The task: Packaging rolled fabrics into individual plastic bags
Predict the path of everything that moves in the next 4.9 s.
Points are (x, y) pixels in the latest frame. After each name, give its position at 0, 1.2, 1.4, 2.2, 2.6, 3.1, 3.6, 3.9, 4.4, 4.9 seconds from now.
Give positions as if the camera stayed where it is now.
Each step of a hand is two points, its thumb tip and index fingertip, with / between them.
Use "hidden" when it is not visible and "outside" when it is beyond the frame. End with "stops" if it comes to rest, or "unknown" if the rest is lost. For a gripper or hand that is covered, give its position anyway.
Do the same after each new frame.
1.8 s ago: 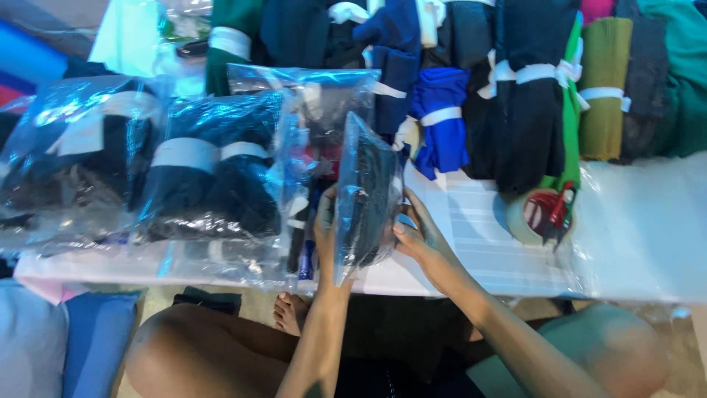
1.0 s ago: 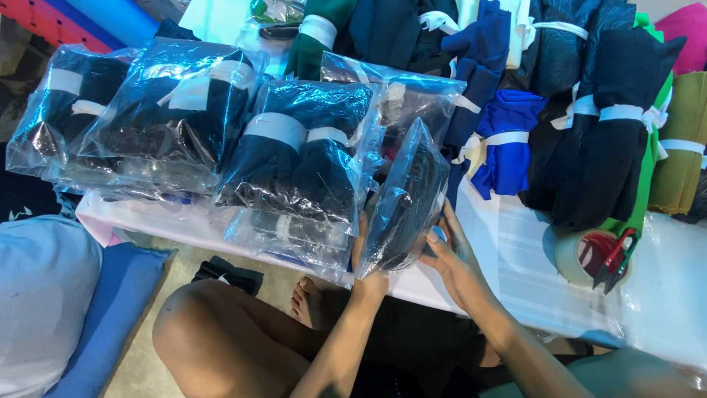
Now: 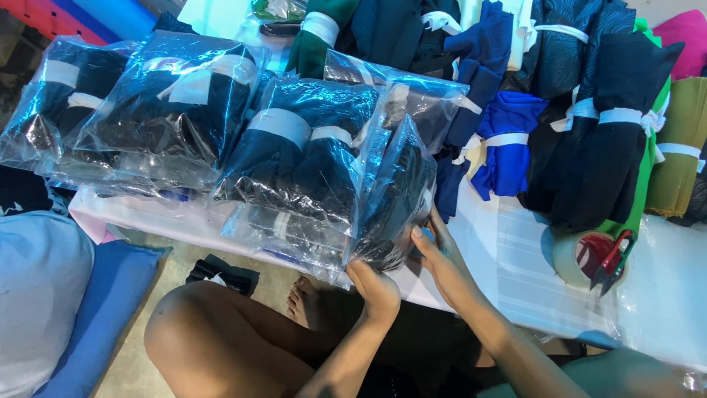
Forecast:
black fabric rolls in clear bag: (397, 199) (417, 200) (415, 199) (411, 187) (395, 192) (386, 195) (381, 198) (378, 204) (374, 201) (372, 205)
left hand: (368, 257)/(360, 240) (369, 237)/(392, 216) (384, 226)/(407, 204) (415, 244)/(426, 185) (415, 226)/(416, 178) (416, 214)/(430, 170) (420, 211)/(424, 175) (419, 216)/(427, 186) (417, 225)/(429, 188) (415, 229)/(425, 190)
right hand: (406, 222)/(422, 190) (441, 216)/(448, 178) (437, 212)/(444, 181) (431, 209)/(441, 188) (421, 221)/(432, 197) (422, 219)/(434, 189) (418, 221)/(431, 190) (427, 225)/(441, 188) (421, 229)/(435, 188) (419, 228)/(438, 187)

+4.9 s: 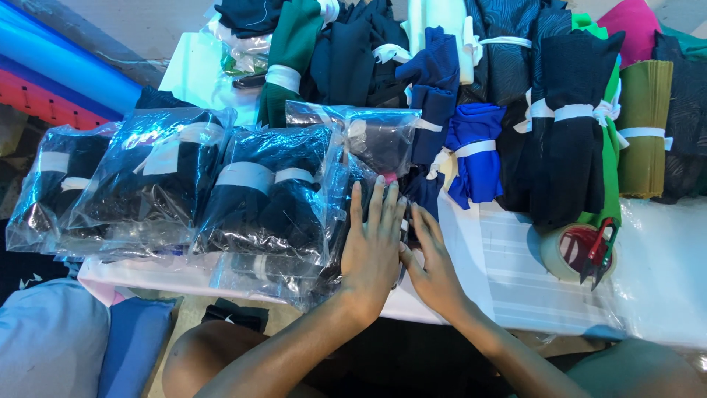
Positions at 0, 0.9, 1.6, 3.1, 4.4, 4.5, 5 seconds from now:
black fabric rolls in clear bag: (356, 227) (353, 224) (354, 227) (346, 213) stops
left hand: (398, 245)/(402, 206) (395, 230)/(399, 201) (397, 229)/(399, 203) (455, 255)/(455, 235) (602, 254)/(642, 232) (607, 260)/(641, 235) (592, 271)/(630, 243)
right hand: (402, 243)/(415, 202) (402, 244)/(406, 209) (392, 243)/(400, 206) (476, 247)/(460, 244) (636, 261)/(643, 238) (625, 269)/(648, 242) (617, 283)/(629, 248)

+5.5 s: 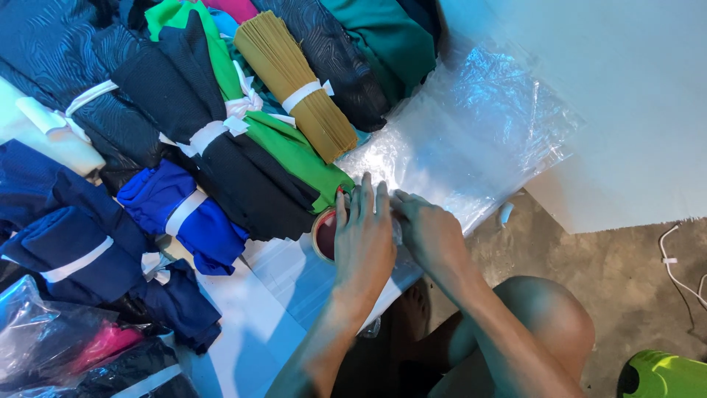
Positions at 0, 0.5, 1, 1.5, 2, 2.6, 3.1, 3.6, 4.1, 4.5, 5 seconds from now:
clear plastic bag: (462, 142) (452, 150) (449, 154) (427, 159) (410, 165) (368, 177) (347, 167) (343, 186) (327, 205) (333, 201) (284, 210)
left hand: (384, 236)/(381, 187) (370, 204)/(340, 165) (355, 223)/(358, 180) (339, 215)/(331, 183) (335, 223)/(338, 196) (305, 229)/(281, 204) (297, 254)/(304, 236) (302, 264)/(301, 250) (278, 285)/(279, 261) (280, 265)/(225, 244) (220, 314)/(187, 285)
right hand: (390, 218)/(390, 203) (432, 200)/(413, 187) (407, 205)/(396, 190) (382, 222)/(374, 207) (364, 238)/(354, 221) (358, 241)/(370, 188) (377, 217)/(396, 166) (369, 216)/(422, 158) (366, 216)/(401, 184) (392, 205)/(411, 194) (400, 209)/(411, 207)

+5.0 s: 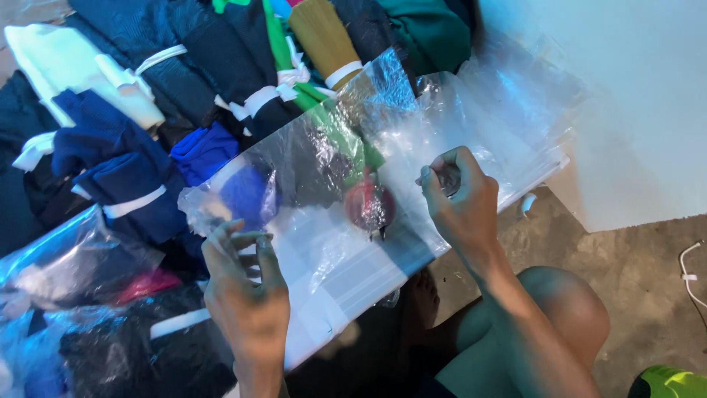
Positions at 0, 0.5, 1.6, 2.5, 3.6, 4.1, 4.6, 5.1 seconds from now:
clear plastic bag: (315, 182) (256, 240) (250, 280) (239, 293) (280, 269) (284, 272) (295, 276) (298, 277)
left hand: (264, 252)/(238, 224) (244, 304)/(147, 282) (260, 271)/(268, 261) (276, 264)/(268, 258) (282, 271)/(292, 260) (253, 271)/(219, 262) (246, 260)/(213, 263) (251, 263)/(226, 273)
right hand: (425, 175)/(435, 173) (333, 223)/(340, 218) (283, 295)/(309, 287) (266, 287)/(242, 274) (311, 248)/(313, 231) stops

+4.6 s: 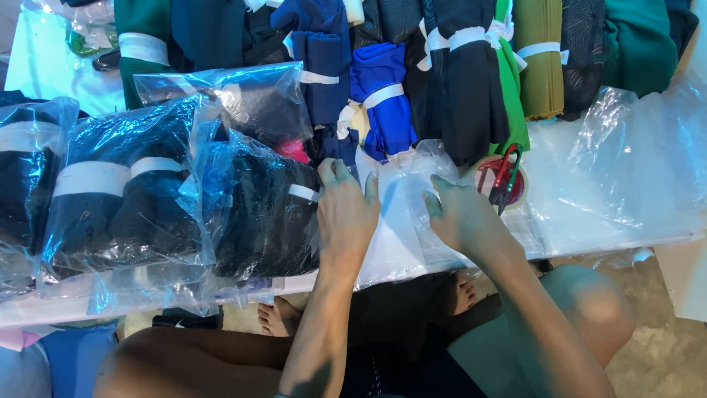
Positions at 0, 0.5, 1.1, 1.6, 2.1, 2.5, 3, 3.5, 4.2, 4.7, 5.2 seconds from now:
clear plastic bag: (400, 210) (402, 213) (404, 219) (401, 221) (378, 208) (368, 208) (357, 204) (353, 201) stops
left hand: (370, 175)/(339, 164) (372, 179)/(343, 179) (373, 183)/(347, 185) (354, 192)/(354, 195) (331, 173)/(315, 141) (347, 161)/(293, 123) (381, 193)/(365, 161) (408, 204)/(378, 166) (405, 206)/(374, 169) (406, 226)/(374, 174) (398, 212)/(394, 188)
right hand: (426, 195)/(435, 183) (427, 195)/(435, 183) (424, 195)/(433, 175) (425, 194)/(436, 170) (425, 193)/(424, 169) (412, 214)/(407, 162) (419, 216)/(412, 167) (411, 182)/(394, 175) (414, 187)/(408, 184) (390, 206)/(392, 176) (430, 159)/(430, 186)

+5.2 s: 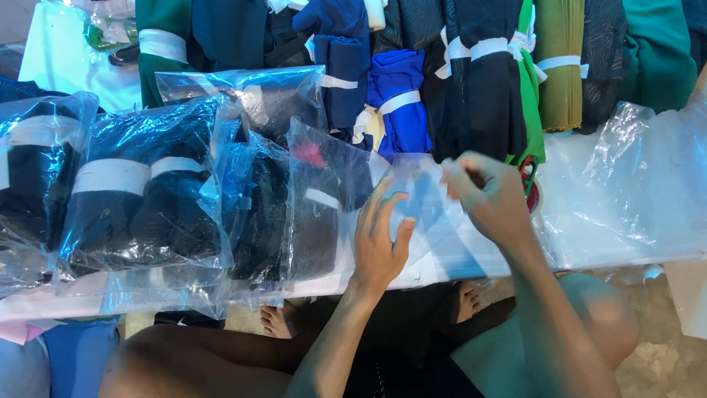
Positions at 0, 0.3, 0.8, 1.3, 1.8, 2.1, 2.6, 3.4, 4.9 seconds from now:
clear plastic bag: (365, 208) (362, 212) (359, 212) (355, 213) (349, 217) (351, 218) (361, 217) (351, 215) (335, 217)
royal blue fabric roll: (399, 103) (399, 103) (397, 103) (407, 120) (405, 128) (407, 129) (421, 122) (440, 133) (425, 192)
left hand: (413, 218)/(409, 194) (385, 204)/(385, 198) (382, 198)/(384, 191) (382, 199)/(389, 214) (382, 210)/(385, 182) (386, 210)/(380, 182) (394, 199)/(391, 190) (398, 186)/(393, 195) (397, 149)/(409, 154)
right hand: (447, 166)/(446, 193) (441, 160)/(432, 146) (403, 167)/(411, 148) (429, 153)/(435, 138) (402, 171)/(428, 167) (395, 168)/(427, 138) (431, 156)/(438, 134) (434, 171)/(449, 125) (416, 201)/(415, 194)

